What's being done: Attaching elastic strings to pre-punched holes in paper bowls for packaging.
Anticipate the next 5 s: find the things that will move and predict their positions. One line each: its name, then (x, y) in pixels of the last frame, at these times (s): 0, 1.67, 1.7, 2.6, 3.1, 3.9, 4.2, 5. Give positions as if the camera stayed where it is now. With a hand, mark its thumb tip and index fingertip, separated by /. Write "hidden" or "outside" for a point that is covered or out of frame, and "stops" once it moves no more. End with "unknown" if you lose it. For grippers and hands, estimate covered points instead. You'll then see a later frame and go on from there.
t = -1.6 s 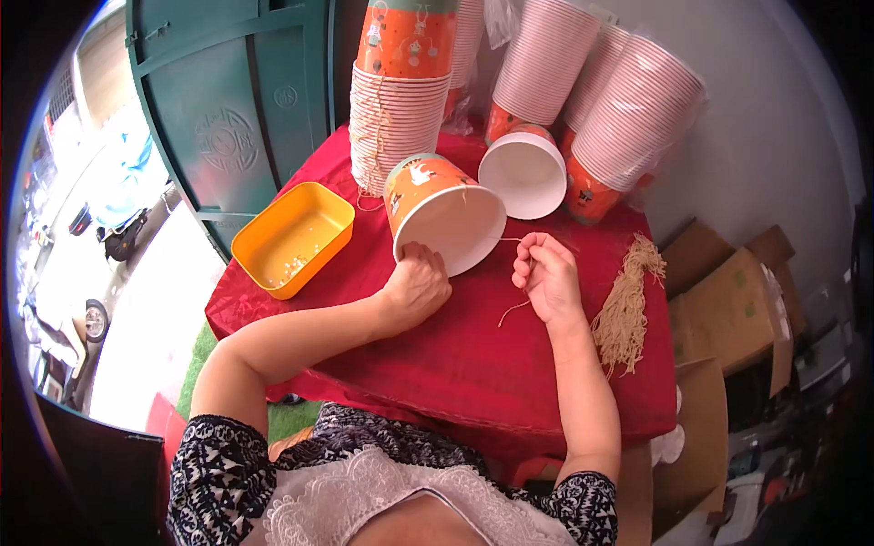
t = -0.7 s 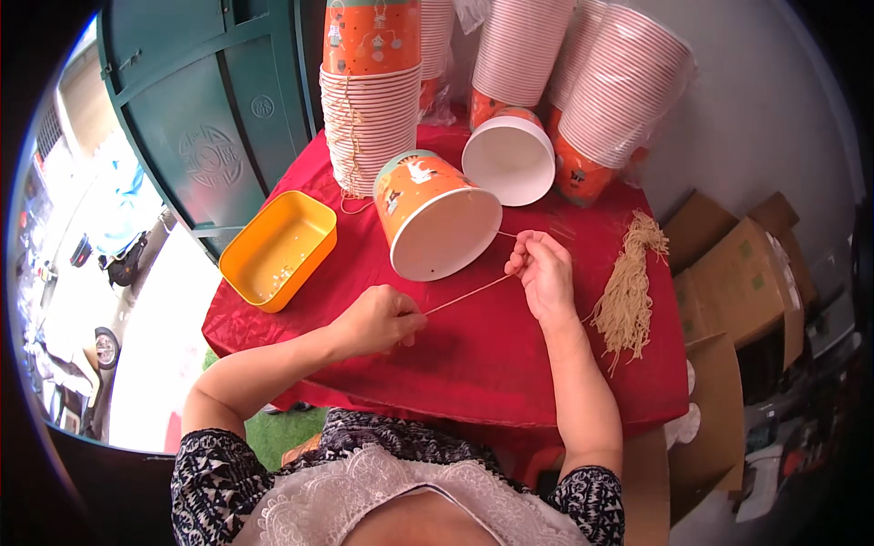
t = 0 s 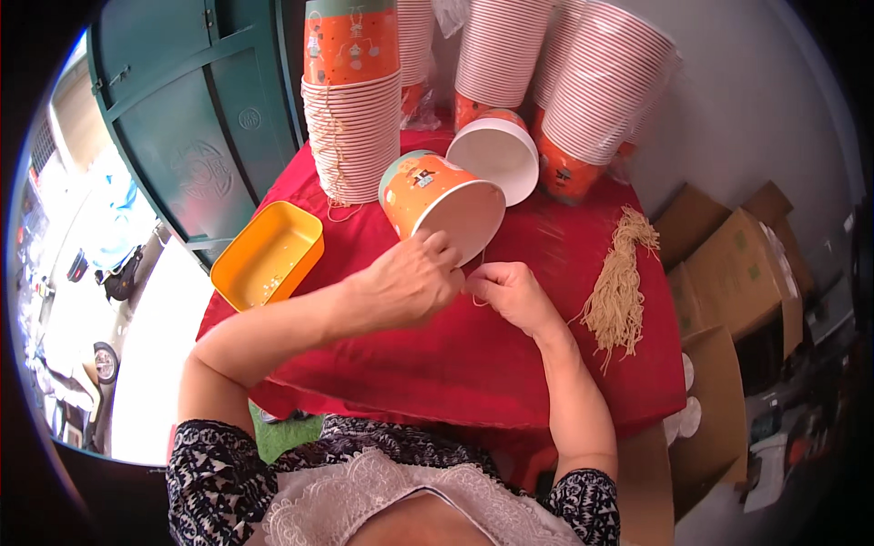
orange printed paper bowl: (438, 209) (396, 210) (396, 211) (403, 237) stops
beige elastic string: (478, 284) (465, 243) (465, 243) (468, 235) (468, 233) (468, 230) stops
left hand: (440, 291)/(434, 283) (446, 276)/(441, 266) (446, 274)/(441, 266) (413, 227)/(416, 221) (409, 233)/(409, 231) (421, 243)/(433, 240) (425, 251)/(438, 242) (433, 255)/(432, 257)
right hand: (469, 284)/(465, 291) (473, 268)/(475, 245) (474, 267)/(474, 243) (463, 273)/(466, 277) (461, 276)/(468, 283) (454, 275)/(462, 279) (454, 272)/(462, 275) (455, 264)/(462, 269)

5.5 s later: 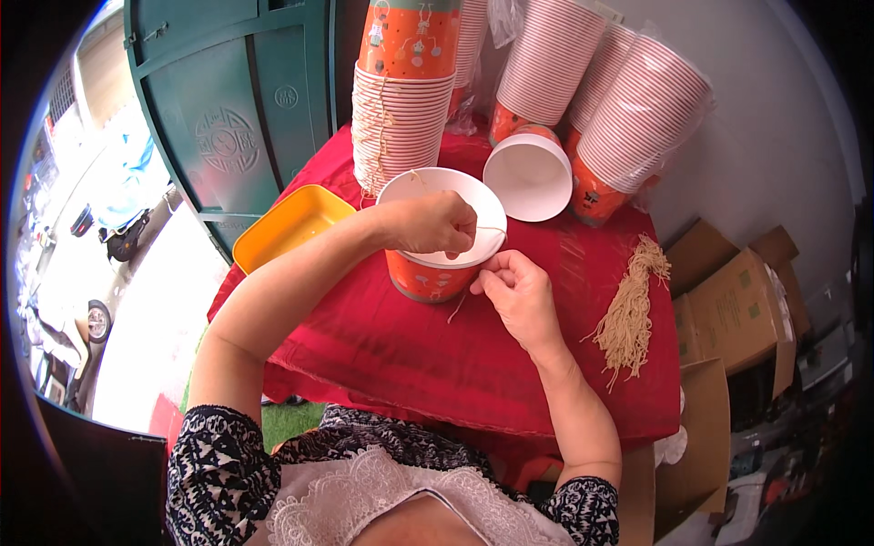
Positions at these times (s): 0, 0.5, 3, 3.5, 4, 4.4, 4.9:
orange printed paper bowl: (438, 238) (438, 238) (438, 238) (438, 238) (437, 234) (447, 214) (437, 228)
beige elastic string: (501, 235) (503, 236) (500, 246) (500, 244) (495, 240) (445, 228) (439, 250)
left hand: (461, 247)/(458, 250) (462, 221)/(461, 217) (463, 238)/(474, 241) (462, 253)/(481, 250) (469, 259)/(464, 257) (470, 287)/(463, 283) (438, 288)/(440, 281)
right hand: (484, 271)/(483, 274) (461, 315)/(462, 305) unknown

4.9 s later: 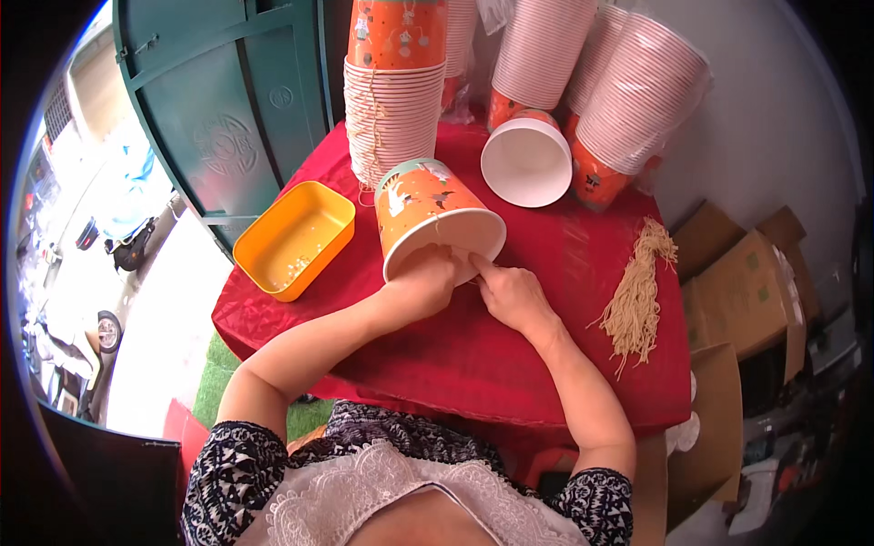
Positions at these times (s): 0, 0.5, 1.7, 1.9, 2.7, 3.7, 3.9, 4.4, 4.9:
beige elastic string: (440, 240) (436, 245) (415, 322) (411, 323) (413, 312) (426, 318) (425, 323) (422, 323) (427, 318)
left hand: (441, 279)/(443, 272) (462, 276)/(458, 279) (467, 280)/(462, 276) (464, 282)/(462, 278) (457, 276)/(457, 280) (452, 275)/(452, 266) (456, 276)/(453, 269) (462, 281)/(457, 271) (451, 268)/(451, 266)
right hand: (483, 278)/(477, 266) (482, 279)/(472, 255) (486, 281)/(483, 277) (482, 278)/(478, 261) (467, 287)/(472, 288) (476, 276)/(470, 255) (480, 274)/(472, 255) (474, 274)/(466, 264) (472, 290)/(477, 285)

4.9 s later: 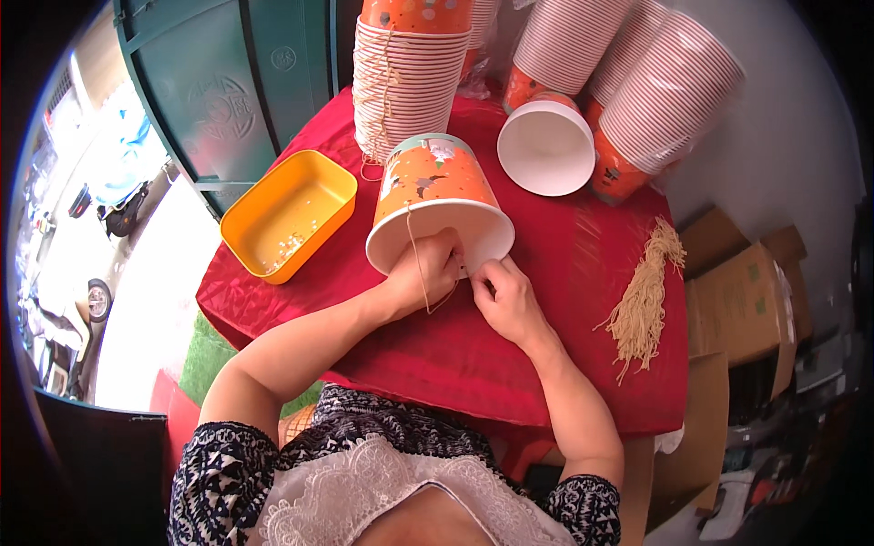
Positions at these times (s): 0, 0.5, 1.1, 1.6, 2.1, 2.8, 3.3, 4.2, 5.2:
beige elastic string: (427, 306) (423, 293) (427, 296) (428, 298) (434, 293) (456, 264) (452, 277) (465, 285) (458, 271)
left hand: (456, 254)/(457, 252) (470, 263)/(462, 269) (472, 257)/(464, 272) (468, 258)/(464, 274) (470, 260)/(465, 273) (474, 257)/(468, 267) (468, 274)/(471, 270) (479, 261)/(476, 265) (475, 257)/(475, 263)
right hand: (478, 280)/(483, 275) (485, 279)/(479, 267) (505, 259)/(501, 259) (476, 264)/(473, 266) (483, 279)/(487, 284) (483, 280)/(491, 277) (481, 275)/(481, 272) (495, 266)/(511, 265) (483, 266)/(486, 262)

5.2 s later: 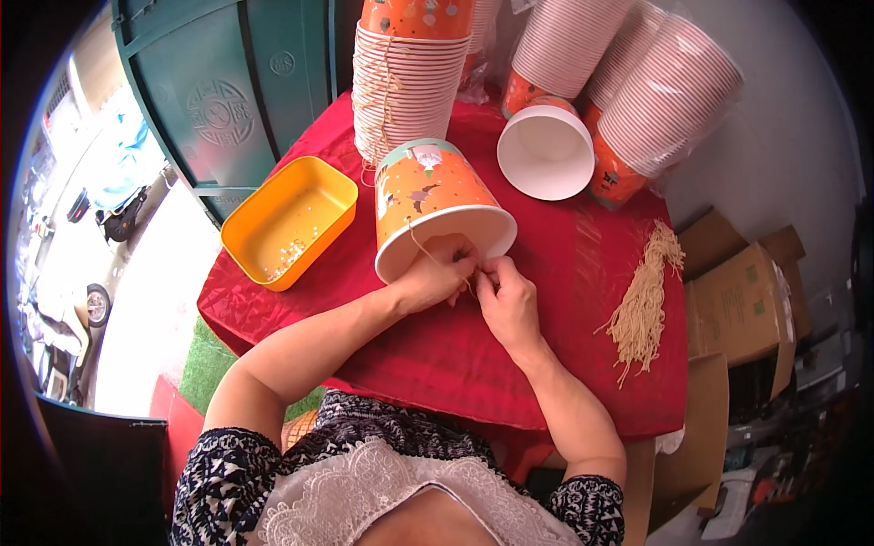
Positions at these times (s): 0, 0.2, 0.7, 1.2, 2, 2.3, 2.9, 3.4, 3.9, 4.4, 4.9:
orange printed paper bowl: (440, 207) (438, 208) (441, 207) (438, 205) (440, 206) (441, 207) (442, 206) (440, 205) (441, 206) (457, 212) (469, 225)
beige elastic string: (459, 277) (457, 276) (457, 278) (456, 279) (455, 278) (456, 280) (455, 286) (464, 273) (468, 272) (468, 280) (444, 346)
left hand: (475, 263)/(475, 269) (468, 261)/(475, 265) (468, 270)/(471, 261) (462, 269)/(463, 267) (462, 271)/(462, 270) (462, 271)/(464, 270) (463, 273)/(461, 274) (463, 270)/(461, 271) (461, 267)/(457, 261) (458, 312)/(450, 305) (440, 188)/(402, 114)
right hand: (484, 272)/(487, 268) (482, 269)/(484, 266) (483, 270)/(485, 268) (484, 270)/(487, 267) (476, 274)/(479, 270) (477, 273)/(477, 268) (477, 271)/(476, 271) (495, 287)/(490, 279) (503, 289)/(491, 285) (508, 249)/(502, 268) (546, 260)/(551, 233)

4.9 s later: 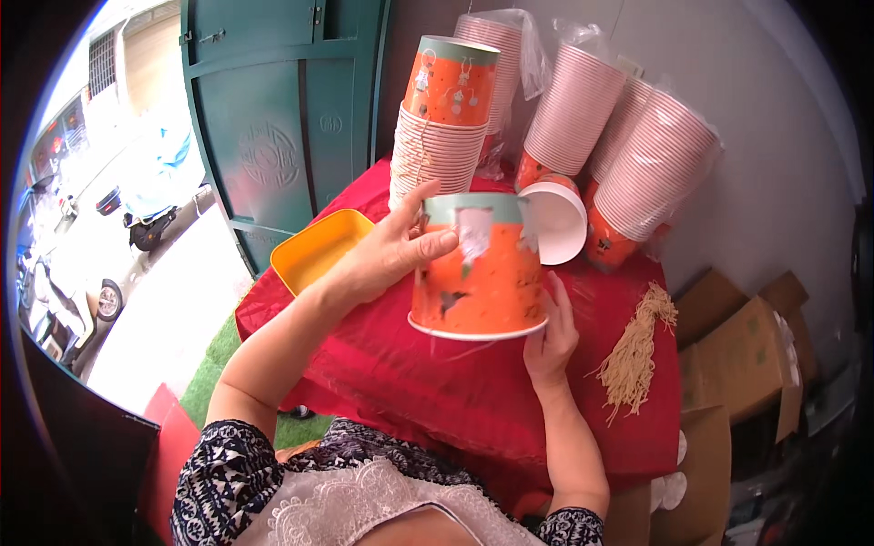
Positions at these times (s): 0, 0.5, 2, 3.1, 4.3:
orange printed paper bowl: (477, 266) (402, 195) (458, 51) (454, 83) (447, 81)
beige elastic string: (451, 358) (409, 337) (424, 117) (426, 135) (417, 139)
left hand: (457, 234)/(434, 182) (377, 173)/(336, 117) (478, 34)/outside (478, 67)/(430, 26) (509, 220)/(498, 215)
right hand: (539, 306)/(544, 283) (545, 319)/(547, 285) (517, 321)/(515, 317) (514, 324)/(511, 321) (570, 260)/(580, 254)

